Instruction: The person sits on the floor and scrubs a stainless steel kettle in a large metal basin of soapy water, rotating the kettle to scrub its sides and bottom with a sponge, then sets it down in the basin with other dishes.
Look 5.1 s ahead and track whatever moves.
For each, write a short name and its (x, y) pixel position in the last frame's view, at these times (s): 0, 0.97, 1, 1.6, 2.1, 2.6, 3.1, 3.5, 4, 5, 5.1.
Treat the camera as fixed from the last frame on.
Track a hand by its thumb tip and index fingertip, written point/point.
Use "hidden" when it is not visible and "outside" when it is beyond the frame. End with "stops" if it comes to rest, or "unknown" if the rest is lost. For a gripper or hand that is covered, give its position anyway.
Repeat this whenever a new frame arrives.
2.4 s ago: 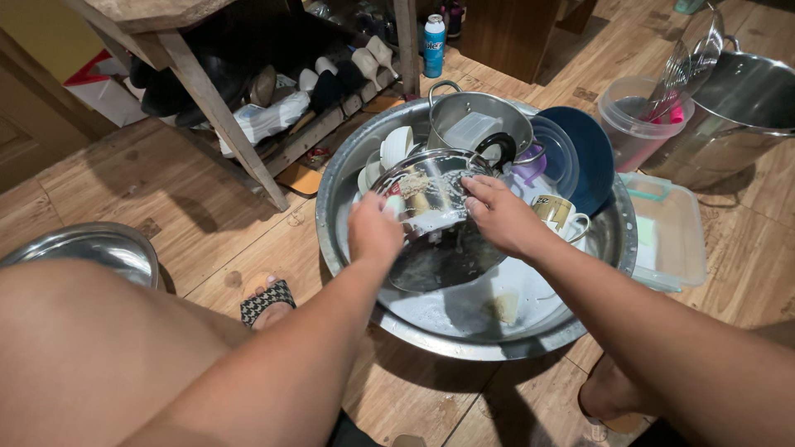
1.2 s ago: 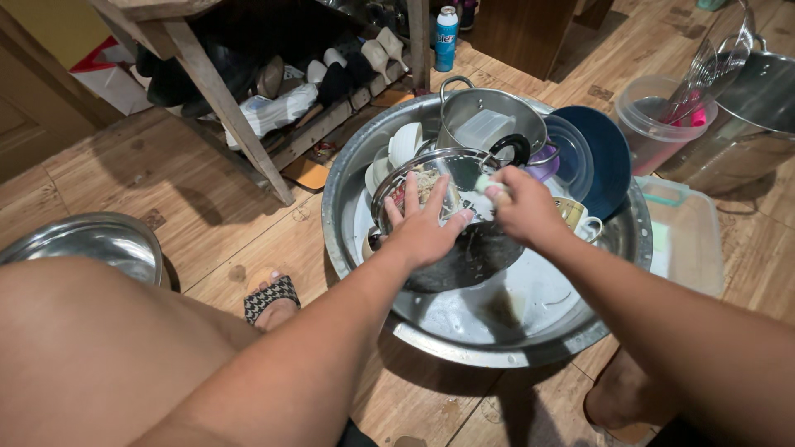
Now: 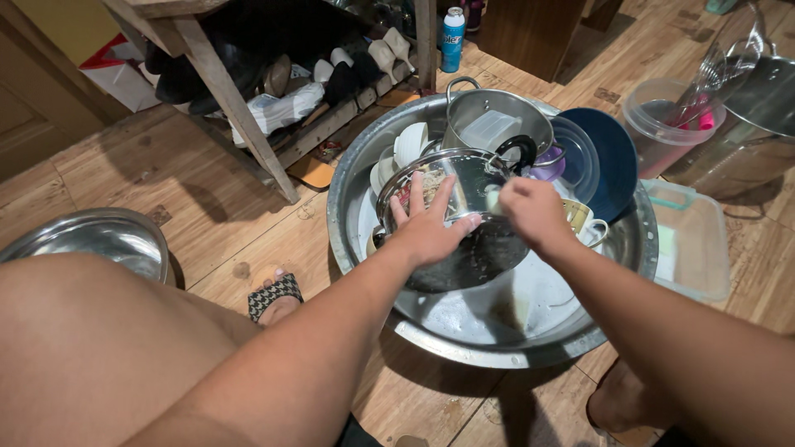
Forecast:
small pale green sponge: (494, 197) (478, 195) (477, 198) (490, 194) (490, 189) (505, 193) (510, 194) (509, 192) (479, 205) (488, 180) (473, 183)
right hand: (502, 192)/(500, 204) (490, 198)/(482, 202) (488, 202)/(481, 207) (496, 200)/(489, 197) (497, 197)/(489, 192) (515, 197)/(508, 195) (513, 200)/(510, 198) (509, 199)/(508, 192) (488, 204)/(488, 206) (491, 182)/(490, 175) (477, 188)/(474, 184)

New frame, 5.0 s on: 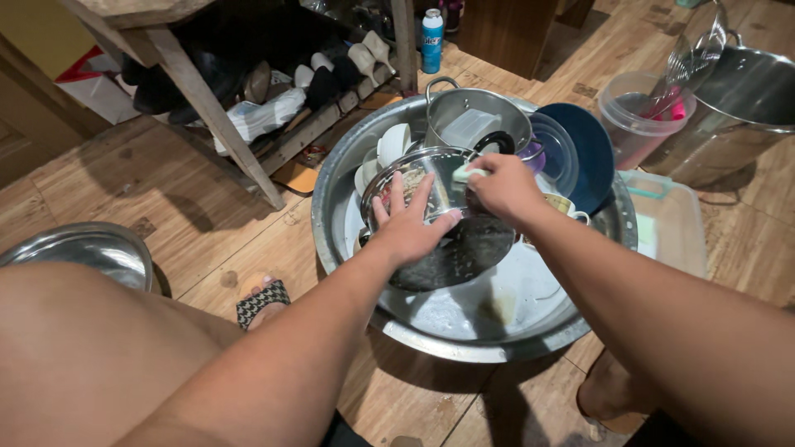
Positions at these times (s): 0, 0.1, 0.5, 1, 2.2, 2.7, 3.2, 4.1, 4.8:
small pale green sponge: (467, 175) (452, 179) (490, 193) (466, 198) (474, 193) (463, 192) (475, 188) (487, 197) (500, 195)
right hand: (470, 178)/(469, 171) (456, 184)/(453, 180) (496, 190)/(495, 196) (472, 196)/(472, 200) (476, 197)/(474, 196) (473, 202)/(466, 195) (483, 199)/(478, 187) (496, 199)/(493, 202) (503, 197)/(499, 198)

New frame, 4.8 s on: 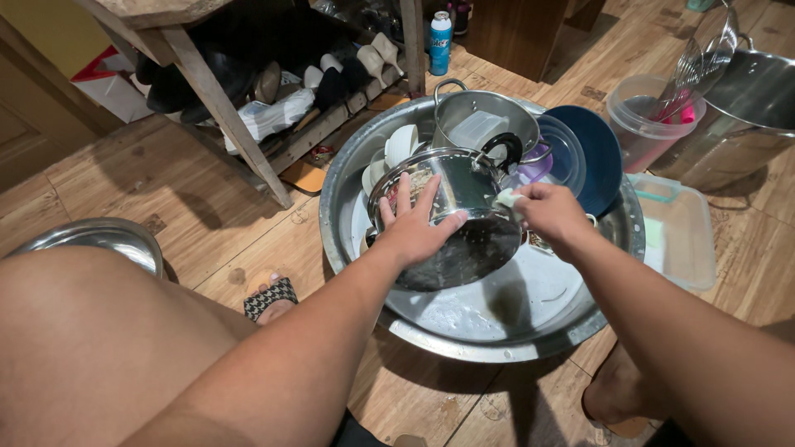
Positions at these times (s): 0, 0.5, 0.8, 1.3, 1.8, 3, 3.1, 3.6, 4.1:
stainless steel pot with black handles: (446, 220) (447, 219) (446, 221) (444, 220) (445, 222) (451, 219) (453, 219) (464, 225) (445, 238)
small pale green sponge: (508, 199) (476, 190) (482, 191) (471, 195) (470, 187) hidden hidden (551, 163) (456, 186)
left hand: (464, 220)/(435, 176) (465, 219)/(435, 175) (464, 220)/(435, 177) (463, 220)/(435, 176) (463, 221)/(435, 177) (463, 198)/(442, 169) (465, 182)/(447, 153) (466, 164)/(440, 174) (433, 182)/(419, 201)
right hand: (511, 200)/(506, 202) (485, 200)/(473, 192) (489, 200)/(481, 192) (478, 204)/(471, 197) (472, 188)/(471, 186) (527, 297)/(542, 291) (529, 300)/(541, 294) (562, 157)/(569, 162) (452, 203)/(465, 183)

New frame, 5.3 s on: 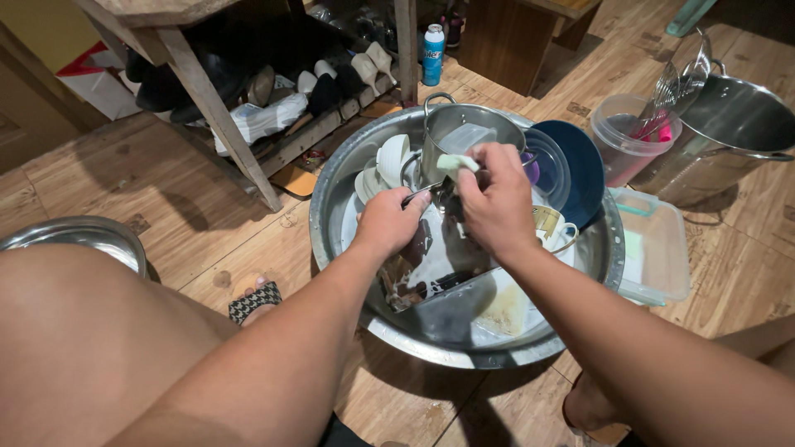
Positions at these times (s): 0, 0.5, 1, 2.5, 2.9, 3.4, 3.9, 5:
stainless steel pot with black handles: (441, 243) (445, 243) (446, 246) (440, 245) (441, 246) (435, 248) (435, 240) (423, 239)
small pale green sponge: (456, 164) (488, 141) (487, 194) (445, 235) (467, 207) (455, 217) (431, 194) (437, 209)
left hand: (427, 195)/(417, 207) (429, 196)/(420, 209) (428, 195)/(420, 204) (424, 199)/(420, 209) (454, 197)/(442, 189) (447, 185)/(433, 196) (411, 191)/(413, 195) (393, 207)/(386, 213)
right hand: (466, 171)/(471, 161) (495, 144)/(501, 136) (486, 186)/(495, 191) (447, 245)/(451, 236) (465, 211)/(466, 202) (452, 222)/(455, 209) (444, 212)/(442, 201) (437, 217)/(440, 205)

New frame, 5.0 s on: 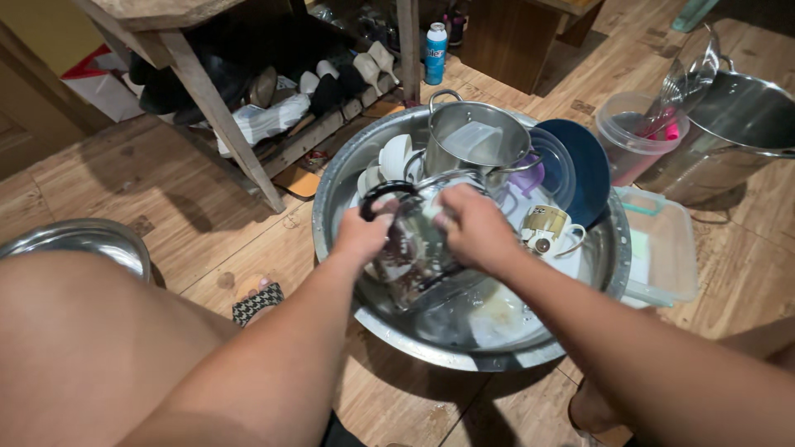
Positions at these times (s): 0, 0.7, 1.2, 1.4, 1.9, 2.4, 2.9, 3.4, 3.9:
small pale green sponge: (439, 211) (456, 220) (439, 219) (458, 198) (430, 230) (417, 212) (425, 195) (426, 189) (561, 237)
left hand: (394, 208)/(387, 215) (395, 198)/(392, 187) (383, 202)/(381, 191) (381, 204)/(386, 189) (384, 207)/(380, 200) (382, 209)/(379, 202) (382, 212)/(378, 204) (381, 214)/(381, 203) (389, 210)/(391, 192)
right hand: (439, 219)/(442, 207) (452, 223)/(452, 218) (437, 222)/(440, 213) (455, 201)/(458, 196) (430, 238)/(434, 232) (429, 226)/(423, 216) (422, 198)/(424, 188) (428, 190)/(426, 177) (560, 239)/(561, 234)

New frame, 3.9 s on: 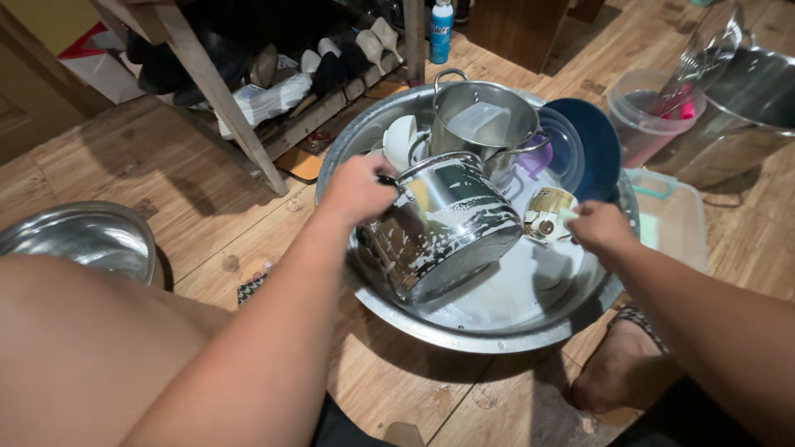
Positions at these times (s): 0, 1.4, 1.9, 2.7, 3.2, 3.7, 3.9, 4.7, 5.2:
small pale green sponge: (568, 220) (445, 173) (450, 159) (442, 172) (442, 174) (443, 185) (425, 181) (520, 241) (522, 248)
left hand: (390, 191)/(393, 173) (419, 201)/(412, 175) (424, 200)/(401, 159) (426, 200)/(408, 157) (422, 197)/(419, 175) (404, 220)/(404, 214) (397, 233)/(404, 220) (396, 221)/(419, 201) (398, 222)/(420, 201)
right hand: (567, 222)/(568, 216) (439, 183)/(448, 167) (450, 166)/(461, 155) (444, 176)/(449, 168) (450, 183)/(453, 176) (450, 187)/(453, 184) (437, 193)/(436, 175) (532, 234)/(532, 241) (531, 250)/(532, 252)

